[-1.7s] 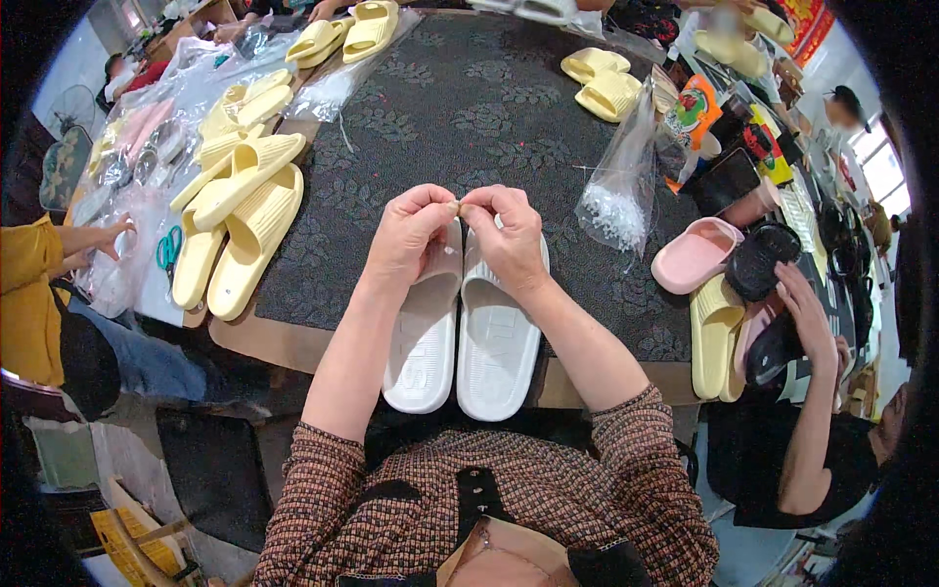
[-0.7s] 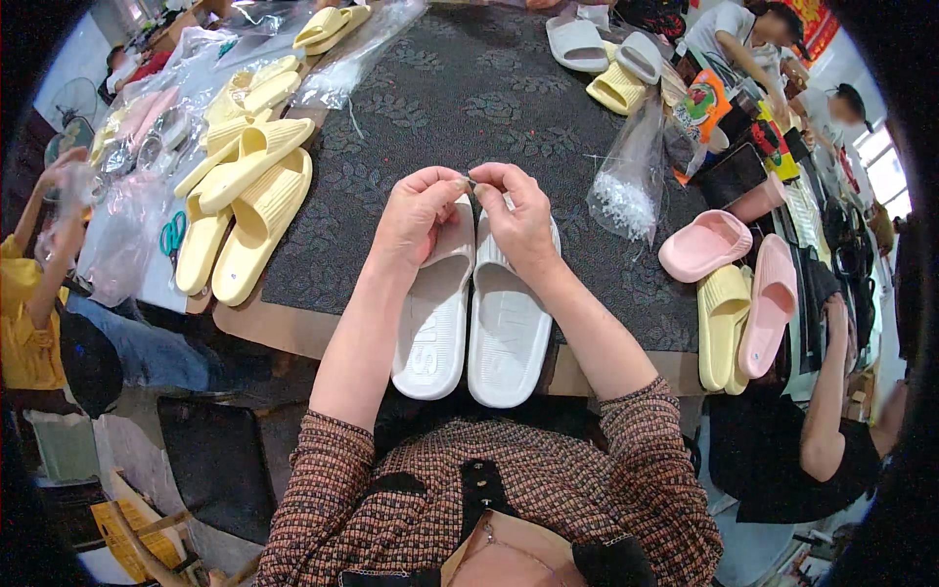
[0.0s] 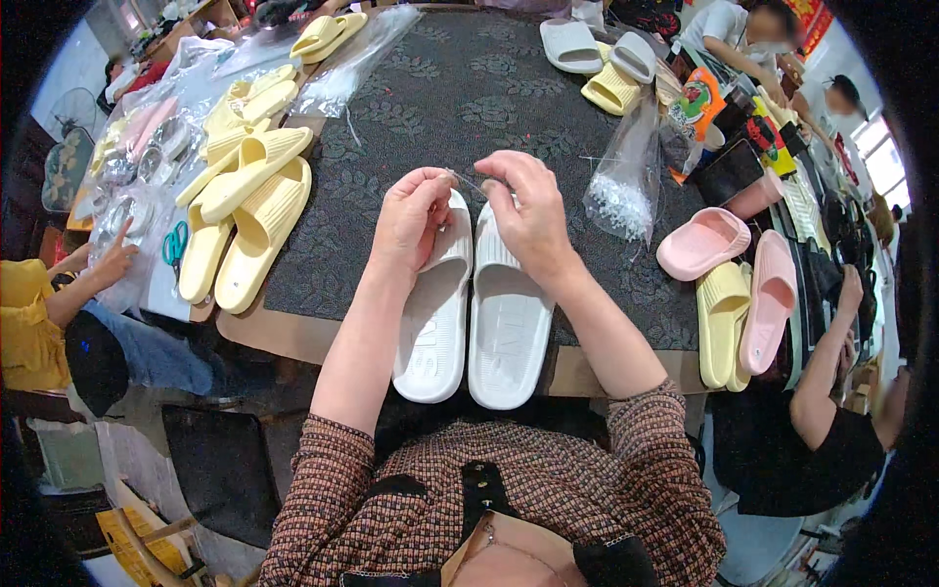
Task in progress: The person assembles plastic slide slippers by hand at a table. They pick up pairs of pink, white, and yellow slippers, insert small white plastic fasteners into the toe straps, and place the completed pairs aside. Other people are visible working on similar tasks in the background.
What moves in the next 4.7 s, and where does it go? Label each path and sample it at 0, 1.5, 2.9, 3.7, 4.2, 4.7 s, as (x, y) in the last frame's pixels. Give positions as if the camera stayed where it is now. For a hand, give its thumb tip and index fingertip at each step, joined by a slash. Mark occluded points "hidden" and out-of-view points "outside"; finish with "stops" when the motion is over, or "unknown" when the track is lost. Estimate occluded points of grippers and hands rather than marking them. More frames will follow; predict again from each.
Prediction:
light gray slide slipper: (436, 302) (772, 245) stops
light gray slide slipper: (512, 308) (822, 291) (815, 325) stops
yellow slide slipper: (254, 172) (254, 172) (280, 172) (466, 255) (482, 294) (499, 284)
yellow slide slipper: (217, 158) (217, 158) (217, 158) (409, 157) (432, 159) (436, 241)
left hand: (448, 176)/(452, 178) (384, 192)/(387, 182) (294, 200)/(259, 168) (434, 273)/(437, 238) (409, 171)/(402, 141) (453, 236)/(444, 239)
right hand: (491, 184)/(485, 171) (807, 252)/(813, 243) (620, 226)/(628, 219) (534, 250)/(545, 199) (555, 303)/(553, 265) (532, 309)/(529, 265)

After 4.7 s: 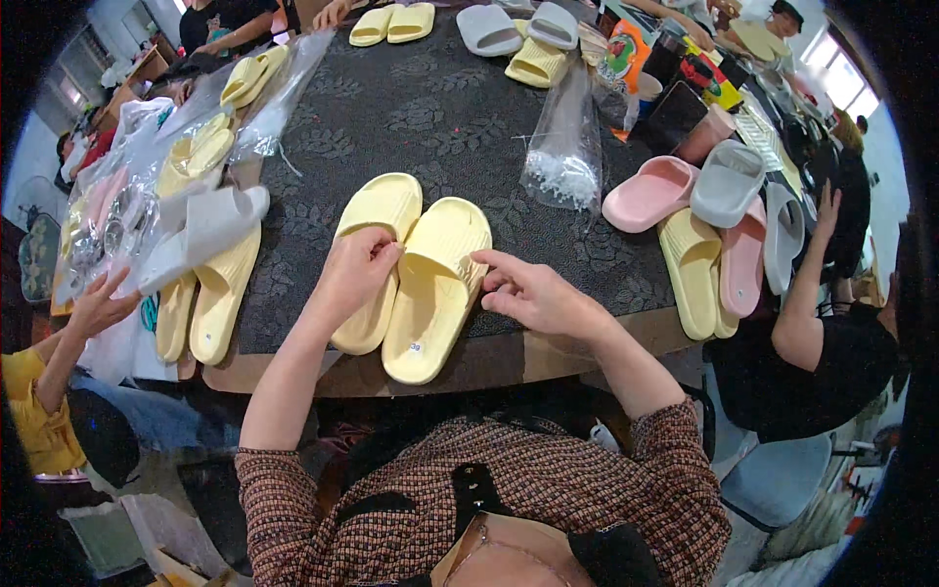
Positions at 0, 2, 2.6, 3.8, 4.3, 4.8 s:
yellow slide slipper: (437, 286) (795, 171) (813, 244) (820, 242) hidden hidden
yellow slide slipper: (374, 257) (745, 168) (780, 171) (776, 187) hidden hidden
yellow slide slipper: (176, 305) (176, 305) (176, 305) (256, 321) (320, 272) (404, 299)
yellow slide slipper: (226, 291) (226, 291) (226, 291) (312, 284) (402, 298) (484, 290)
left hand: (396, 247)/(390, 251) (327, 234)/(333, 225) (340, 237)/(343, 224) (263, 278)/(260, 281) (334, 279)/(341, 269) (429, 300)/(424, 288)
right hand: (487, 301)/(477, 258) (769, 182)/(768, 185) (768, 182)/(770, 169) (566, 210)/(563, 193) (531, 235)/(516, 210) (517, 225)/(514, 201)

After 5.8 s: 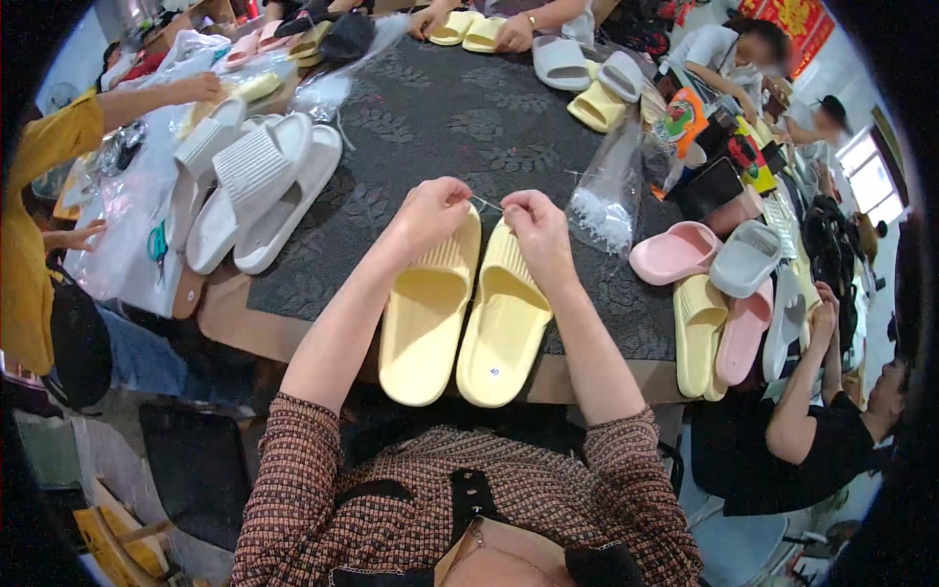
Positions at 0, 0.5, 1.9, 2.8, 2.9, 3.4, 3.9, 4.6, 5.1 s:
yellow slide slipper: (428, 305) (428, 305) (428, 305) (428, 305) (428, 305) (428, 305) (428, 305) (493, 314) (770, 263)
yellow slide slipper: (506, 311) (506, 311) (506, 311) (506, 311) (506, 311) (506, 311) (506, 311) (559, 276) (799, 272)
small white plastic fastener: (487, 203) (490, 211) (482, 208) (481, 215) (479, 214) (467, 203) hidden hidden hidden
left hand: (464, 205)/(462, 192) (481, 203)/(487, 206) (457, 184)/(460, 185) (465, 208)/(469, 207) (463, 206)/(468, 205) (433, 181)/(439, 184) (405, 177)/(408, 170) (414, 180)/(417, 174) (416, 182)/(421, 176)
right hand: (508, 209)/(504, 205) (497, 216)/(496, 207) (495, 218)/(497, 215) (488, 218)/(490, 220) (486, 219)/(488, 221) (491, 215)/(491, 215) (483, 315)/(477, 288) (544, 321)/(547, 307) (793, 285)/(793, 283)

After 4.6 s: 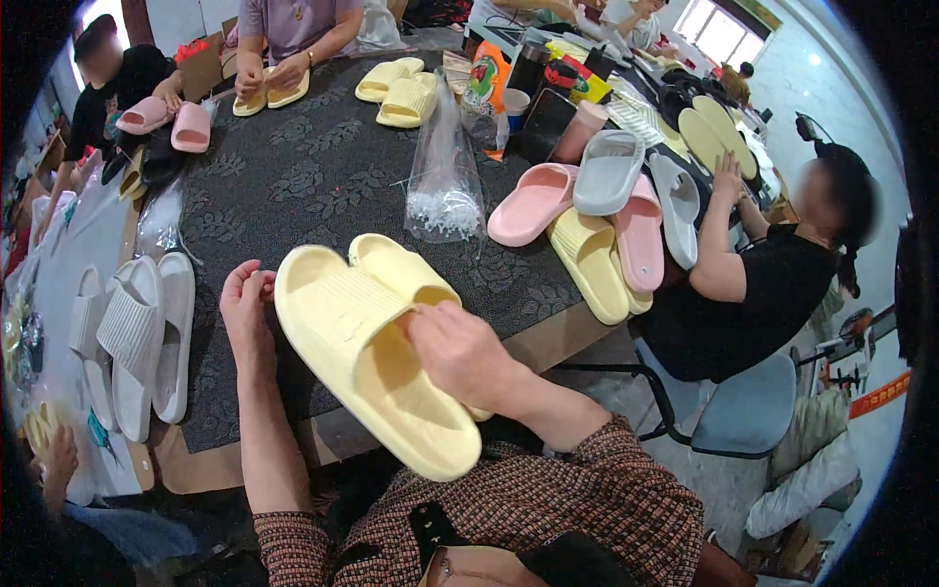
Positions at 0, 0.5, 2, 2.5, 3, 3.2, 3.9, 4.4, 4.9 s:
yellow slide slipper: (374, 360) (626, 165) (636, 167) stops
yellow slide slipper: (414, 293) (662, 156) (676, 207) stops
light gray slide slipper: (134, 342) (134, 342) (138, 337) (110, 336) (193, 342) (219, 352) (309, 386) stops
light gray slide slipper: (173, 338) (173, 338) (173, 338) (158, 330) (267, 331) (302, 341) (388, 349) (383, 354) (383, 354)
small white plastic fastener: hidden hidden hidden hidden hidden hidden (353, 259) (331, 261) (330, 260)
left hand: (258, 269)/(260, 261) (262, 269)/(265, 261) (112, 357)/(91, 358) (117, 312)/(115, 318) (225, 331)/(211, 331) (257, 350)/(242, 346) (301, 304)/(293, 293) (319, 261)/(319, 259) (313, 263)/(318, 260)
right hand: (422, 342)/(417, 328) (662, 171)/(662, 169) (535, 206)/(522, 194) (497, 237)/(481, 227) (389, 284)/(371, 252) (362, 277)/(350, 239) (367, 256)/(360, 248) (343, 260)/(339, 256) (341, 255)/(340, 249)

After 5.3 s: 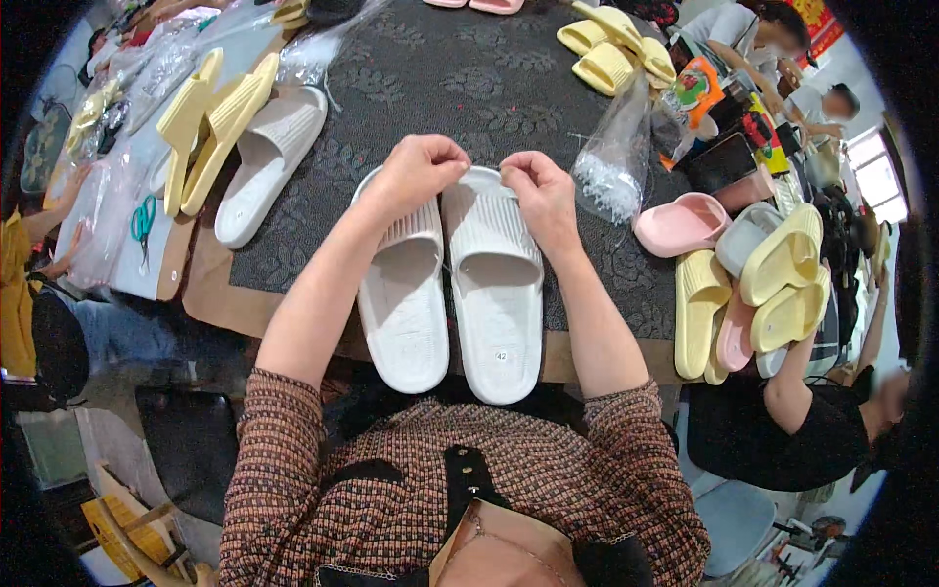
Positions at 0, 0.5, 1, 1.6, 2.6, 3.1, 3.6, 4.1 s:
small white plastic fastener: (489, 169) (505, 175) (504, 175) (447, 163) (460, 168) (468, 179) (469, 187) (473, 188)
left hand: (462, 170)/(461, 165) (453, 286)/(449, 267) (440, 281)/(435, 251) (422, 264)/(419, 234) (450, 175)/(451, 163) (462, 178)/(464, 172) (465, 184)/(468, 184) (470, 190)/(470, 187)
right hand: (508, 171)/(505, 167) (511, 174)/(510, 168) (513, 176)/(512, 172) (455, 170)/(452, 153) (478, 169)/(476, 165) (476, 186)/(478, 178) (477, 191)/(477, 188) (480, 191)/(482, 188)

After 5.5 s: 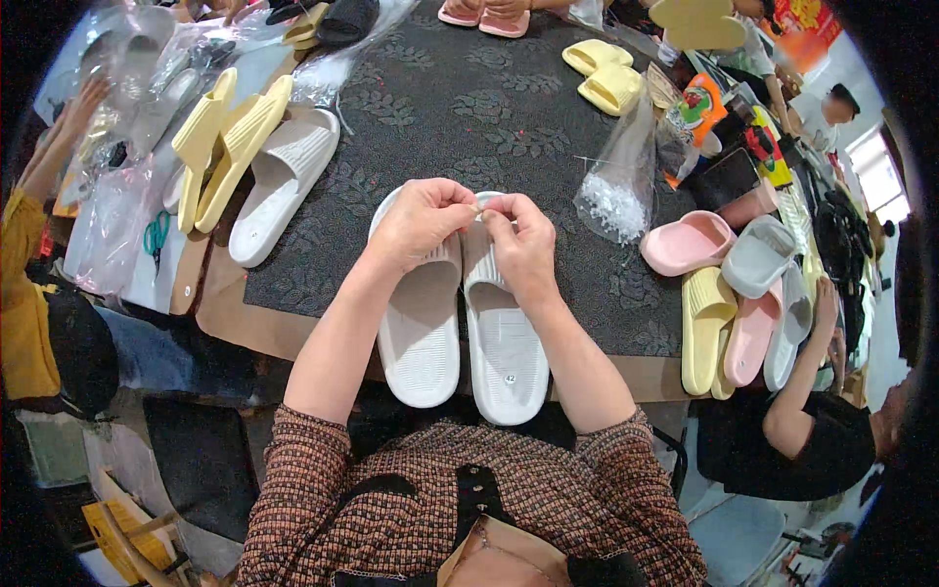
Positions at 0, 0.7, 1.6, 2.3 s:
light gray slide slipper: (418, 301) (418, 301) (415, 287) (636, 247)
light gray slide slipper: (506, 313) (506, 313) (510, 301) (702, 294)
left hand: (474, 212)/(476, 212) (470, 202)/(472, 201) (375, 167)/(379, 158) (362, 169)/(370, 168)
right hand: (487, 214)/(487, 210) (480, 209)/(483, 207) (450, 328)/(456, 304) (684, 284)/(685, 276)

